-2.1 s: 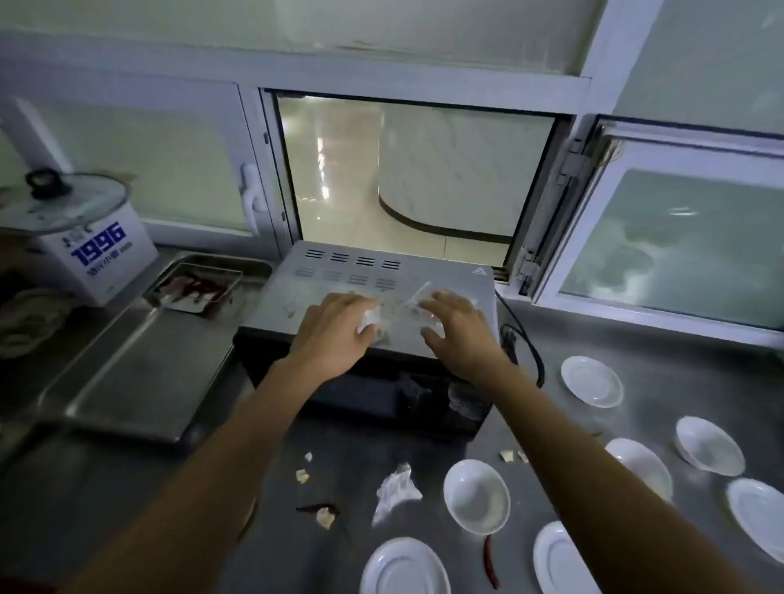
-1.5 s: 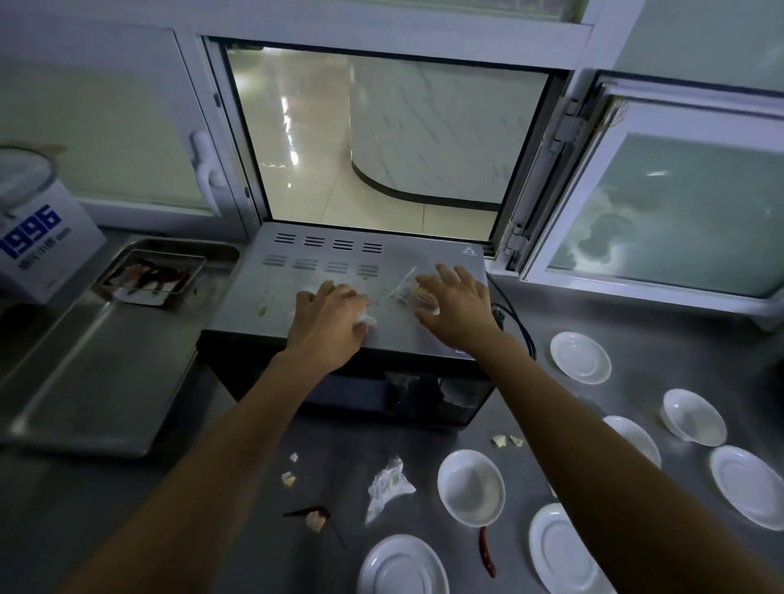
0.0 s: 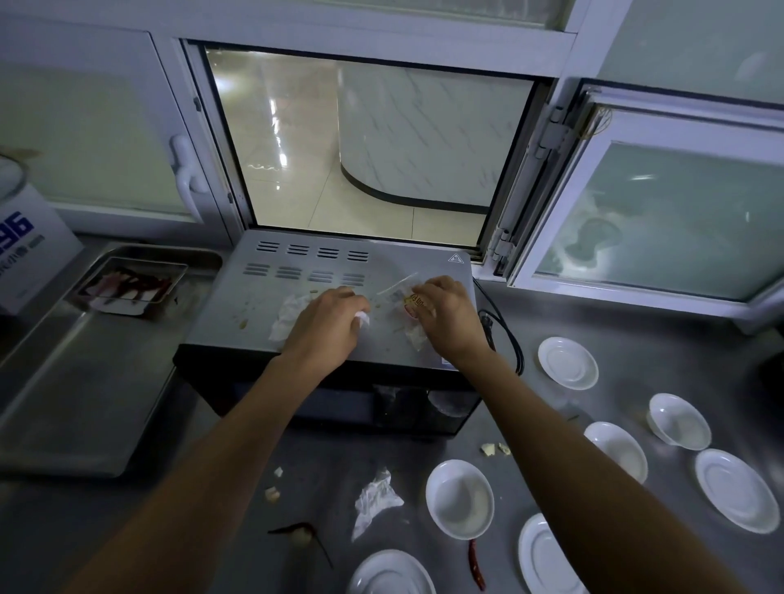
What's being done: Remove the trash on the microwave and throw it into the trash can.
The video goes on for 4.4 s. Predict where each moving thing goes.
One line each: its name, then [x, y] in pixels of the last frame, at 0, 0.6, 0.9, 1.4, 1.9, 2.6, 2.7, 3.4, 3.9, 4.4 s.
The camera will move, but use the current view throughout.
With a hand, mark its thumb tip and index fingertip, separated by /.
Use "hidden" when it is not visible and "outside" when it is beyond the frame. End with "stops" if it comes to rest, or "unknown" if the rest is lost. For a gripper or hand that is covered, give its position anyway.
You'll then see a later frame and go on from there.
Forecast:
crumpled white tissue: [361, 318] [423, 333] [426, 344] [415, 342] [494, 381] outside outside outside outside outside
clear plastic wrapper with yellow label: [407, 306] [458, 342] [461, 342] [460, 336] [554, 400] outside outside outside outside outside
left hand: [352, 318]/[365, 312] [415, 333]/[429, 323] [423, 347]/[438, 338] [411, 346]/[425, 337] [493, 387]/[511, 382] outside outside outside outside outside
right hand: [417, 310]/[417, 292] [492, 337]/[488, 322] [460, 370]/[474, 347] [466, 358]/[458, 367] [580, 438]/[570, 416] outside outside outside outside outside

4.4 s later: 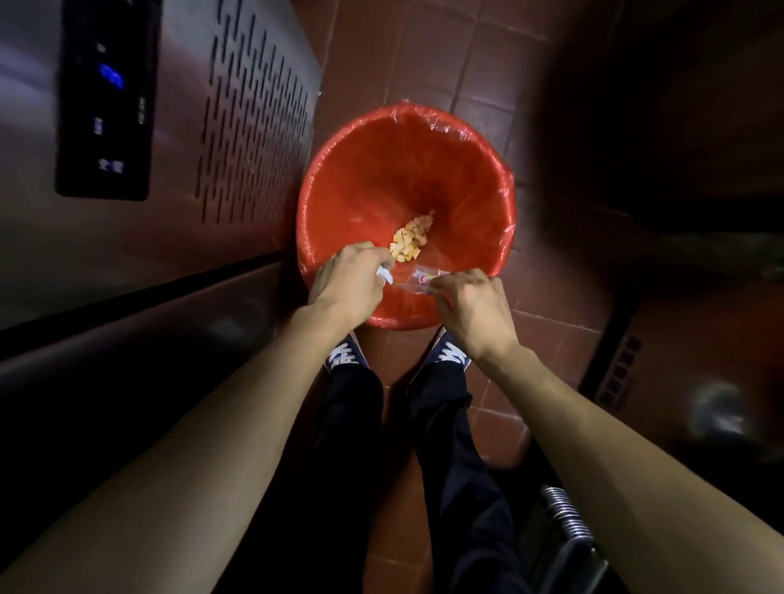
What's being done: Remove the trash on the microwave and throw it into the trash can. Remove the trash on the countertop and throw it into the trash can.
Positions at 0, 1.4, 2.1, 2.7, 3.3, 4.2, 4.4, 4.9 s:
crumpled white tissue: [385, 274] [397, 249] [397, 249] [397, 249] hidden hidden hidden hidden
left hand: [376, 275]/[393, 264] [202, 509]/[231, 249] unknown
right hand: [445, 295]/[430, 287] [550, 508]/[519, 354] unknown

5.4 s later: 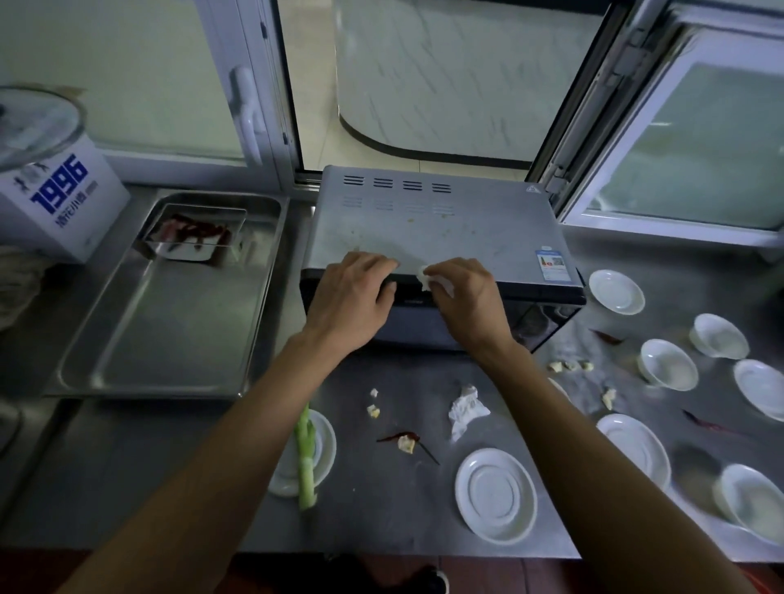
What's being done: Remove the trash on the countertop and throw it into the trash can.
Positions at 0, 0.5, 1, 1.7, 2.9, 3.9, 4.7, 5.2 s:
thin crumpled white tissue: [431, 280] [503, 386] [518, 432] [510, 444] outside outside outside outside
long crumpled white tissue: [466, 412] [466, 412] [471, 407] [471, 415] [778, 593] outside outside outside
left hand: [389, 285]/[391, 265] [465, 384]/[463, 360] [470, 427]/[484, 406] [469, 421]/[480, 408] outside outside outside outside
right hand: [439, 282]/[430, 274] [511, 390]/[500, 382] [523, 432]/[512, 424] [510, 444]/[503, 435] outside outside outside outside

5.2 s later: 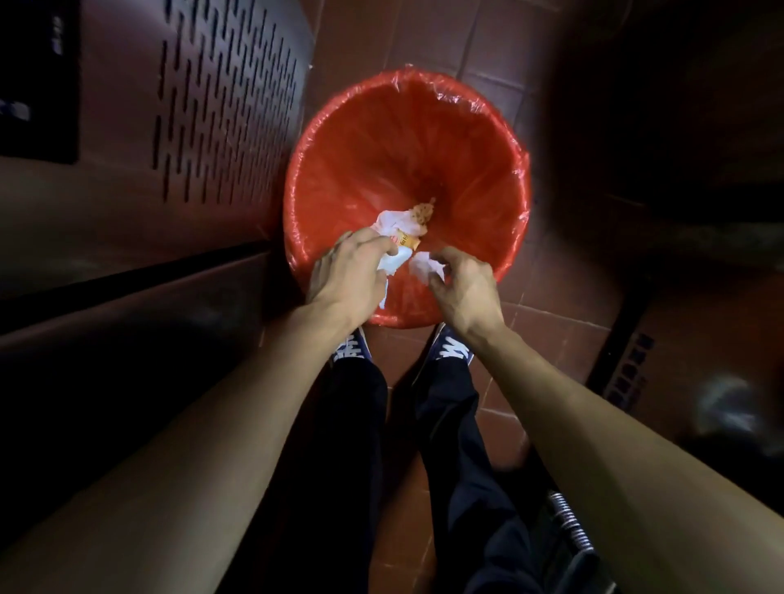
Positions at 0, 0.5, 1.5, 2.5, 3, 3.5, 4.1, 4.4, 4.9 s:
thin crumpled white tissue: [425, 267] [403, 234] hidden hidden hidden hidden hidden hidden hidden
long crumpled white tissue: [392, 262] [395, 238] [395, 238] [395, 238] hidden hidden hidden hidden hidden

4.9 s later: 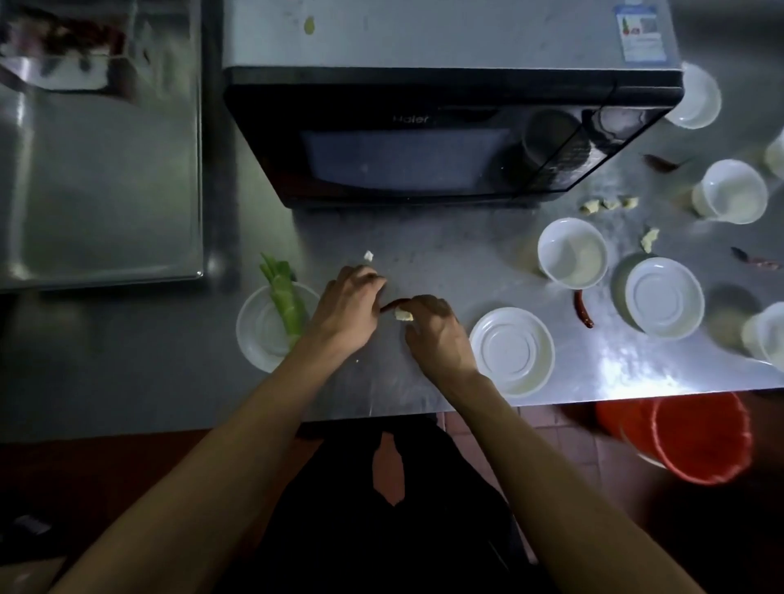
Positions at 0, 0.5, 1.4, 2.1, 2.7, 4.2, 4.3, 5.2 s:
large pale garlic piece: [404, 315] [401, 315] hidden [509, 314] [706, 419] outside outside [735, 465]
dark dried chili with long stem: [394, 304] [387, 311] [393, 309] [423, 315] stops
left hand: [369, 295]/[379, 283] [362, 288]/[375, 274] [361, 287]/[376, 275] [424, 276]/[439, 269] [647, 380]/[666, 382] outside outside [742, 442]/[743, 450]
right hand: [418, 330]/[392, 306] [409, 328]/[401, 310] [417, 319]/[400, 309] [510, 305]/[500, 295] [729, 441]/[730, 430] outside outside [757, 474]/[751, 466]

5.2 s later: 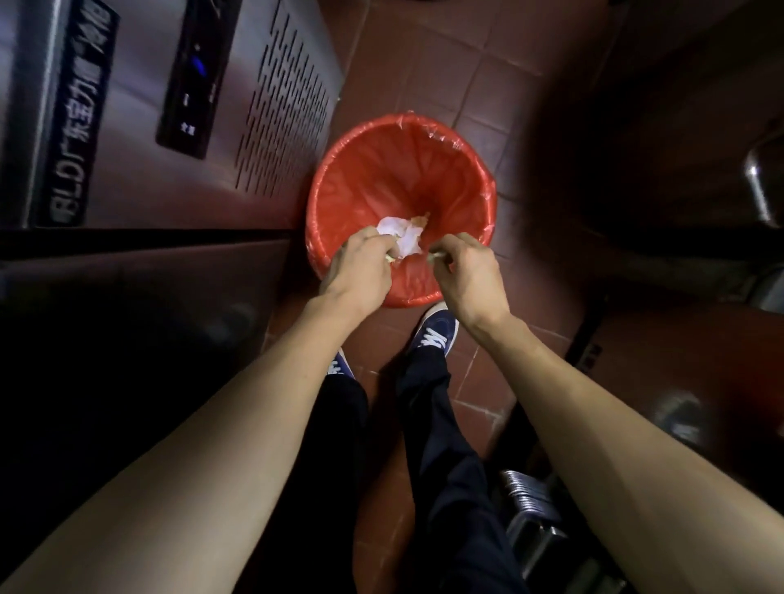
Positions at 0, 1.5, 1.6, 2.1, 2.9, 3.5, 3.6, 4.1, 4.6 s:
left hand: [378, 260]/[398, 257] [260, 357]/[213, 221] [104, 435]/[22, 236] unknown
right hand: [443, 261]/[431, 254] [356, 336]/[319, 223] [275, 370]/[221, 238] unknown

